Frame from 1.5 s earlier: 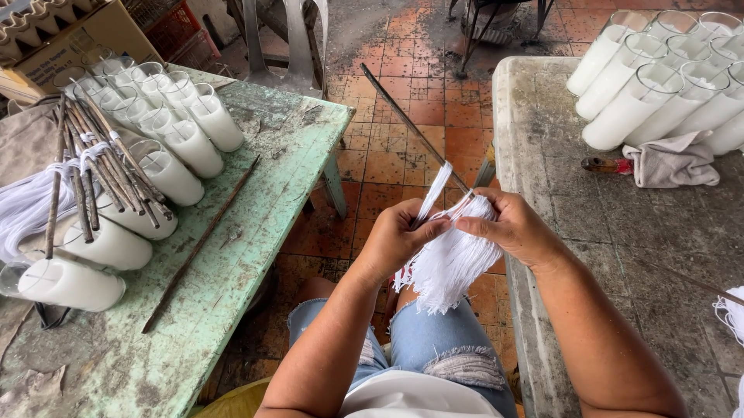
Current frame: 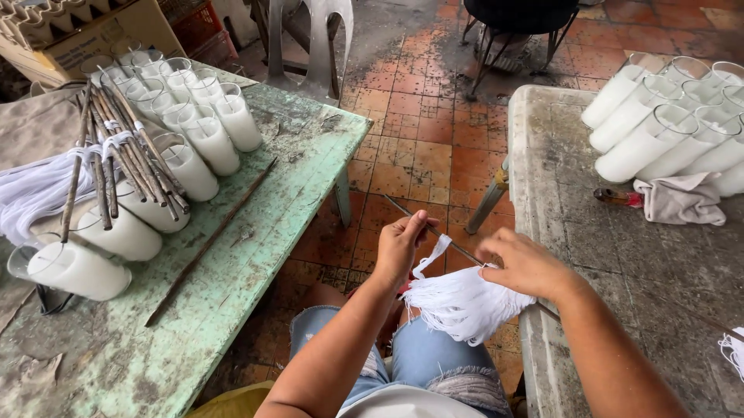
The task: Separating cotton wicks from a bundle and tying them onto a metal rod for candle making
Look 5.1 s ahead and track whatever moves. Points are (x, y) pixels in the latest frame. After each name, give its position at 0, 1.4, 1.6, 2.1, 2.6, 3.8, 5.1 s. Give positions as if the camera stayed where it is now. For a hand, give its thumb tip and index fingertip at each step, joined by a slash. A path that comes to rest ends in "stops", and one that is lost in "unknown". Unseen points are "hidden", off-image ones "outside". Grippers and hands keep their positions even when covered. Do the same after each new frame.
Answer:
thin dark metal rod: (471, 257) (489, 259) (490, 263) (484, 273) (471, 279) (453, 253) (454, 160)
large bundle of white cotton wicks: (467, 301) (499, 313) (500, 319) (500, 321) (486, 327) (455, 299) (451, 205)
brown wooden stick: (213, 240) (290, 251) (298, 246) (309, 235) (377, 216) hidden hidden
small bunch of white wicks: (428, 258) (466, 262) (471, 270) (467, 279) (402, 234) hidden hidden
left hand: (424, 210)/(436, 221) (279, 253)/(270, 243) (287, 247)/(277, 233) (311, 236)/(304, 222) (363, 252)/(362, 233) (200, 93)/(204, 112) (452, 162)/(442, 156)
right hand: (479, 273)/(477, 254) (503, 264)/(462, 256) (506, 274)/(464, 268) (493, 267)/(455, 276) (554, 248)/(443, 244) (448, 253)/(429, 230) (435, 185)/(472, 160)

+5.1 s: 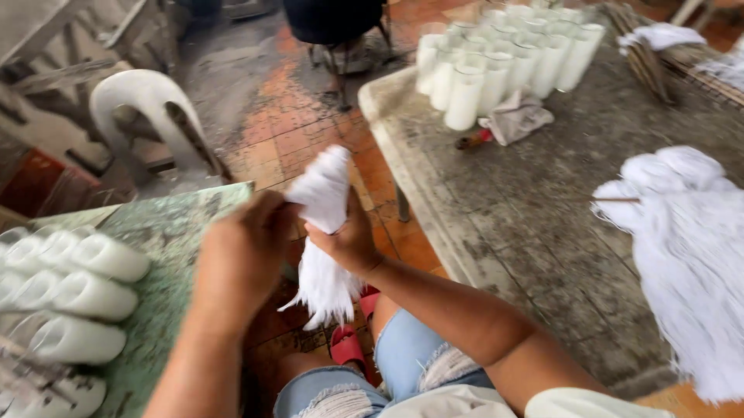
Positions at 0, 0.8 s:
thin dark metal rod: (305, 200) (612, 161)
large bundle of white cotton wicks: (325, 238) (663, 247)
left hand: (294, 208)/(285, 206) (540, 209)/(555, 188)
right hand: (310, 225)/(327, 187) (728, 330)/(725, 255)

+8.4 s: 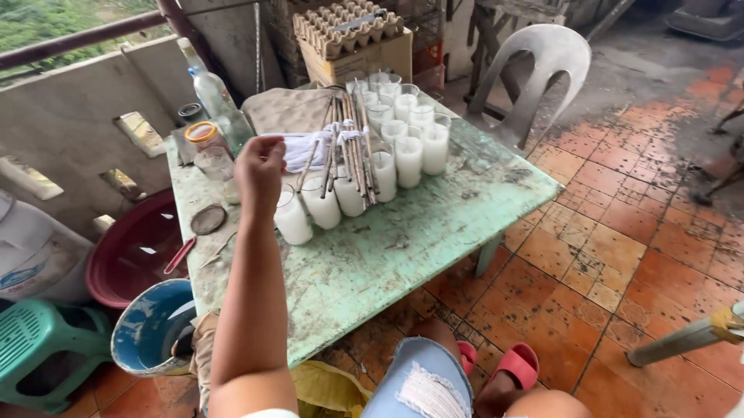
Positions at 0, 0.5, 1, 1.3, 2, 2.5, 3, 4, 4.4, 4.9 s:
long brown wooden stick: hidden hidden (303, 121) (306, 122) (313, 124) outside outside outside (675, 381) (677, 381)
small bunch of white wicks: hidden hidden hidden hidden hidden hidden outside outside (668, 415) (605, 386)
left hand: (278, 144)/(279, 140) (304, 162)/(305, 155) (294, 152)/(296, 140) (289, 160)/(303, 150) (321, 142)/(312, 151) (366, 20)/(371, 14) (726, 400)/(738, 394) (573, 331)/(616, 280) (565, 283)/(611, 302) (629, 369)/(645, 339)

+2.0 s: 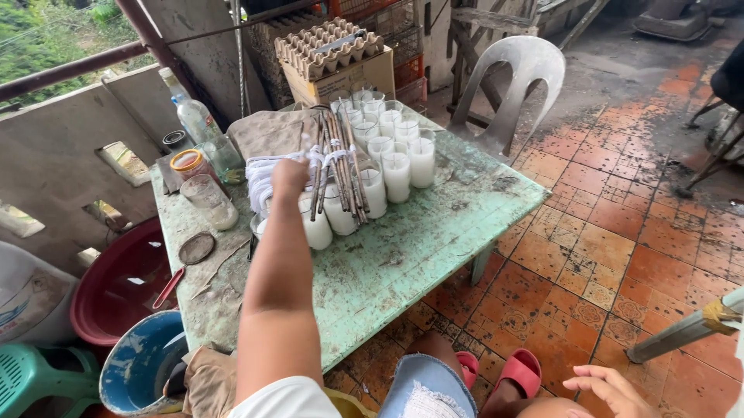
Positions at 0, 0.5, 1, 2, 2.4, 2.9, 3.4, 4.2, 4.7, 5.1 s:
long brown wooden stick: (299, 147) (337, 30) outside outside (669, 386) (671, 387) (644, 342) (600, 250) (631, 203) (629, 277)
small bunch of white wicks: hidden hidden outside outside outside (603, 395) (629, 396) outside outside (660, 412)
left hand: (308, 164)/(300, 173) (343, 51)/(348, 45) (720, 402)/(731, 395) (567, 342)/(603, 288) (555, 294)/(601, 308) (625, 377)/(638, 344) (649, 381)/(656, 379) outside outside/(723, 411) (631, 315)/(629, 317)
right hand: (573, 398)/(560, 384) (621, 413)/(617, 368) outside outside outside outside outside outside outside/(742, 411) outside

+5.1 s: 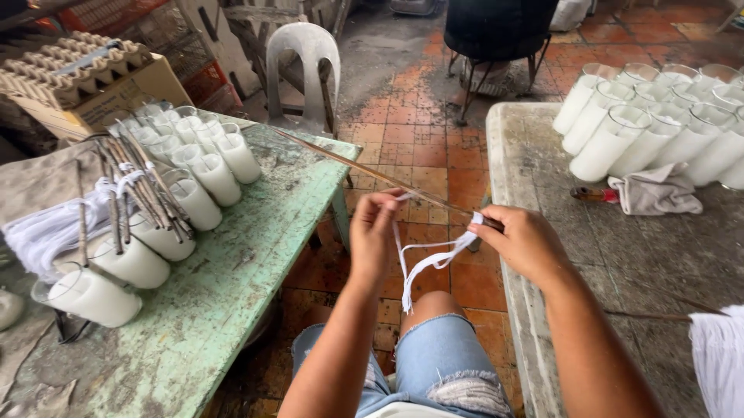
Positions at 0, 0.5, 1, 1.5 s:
long brown wooden stick: (386, 179) (374, 186) (382, 188) (415, 175)
small bunch of white wicks: (432, 258) (468, 260) (459, 266) (471, 257)
left hand: (395, 204)/(394, 205) (322, 182)/(323, 187) (296, 175)/(299, 181) (357, 280)/(359, 279)

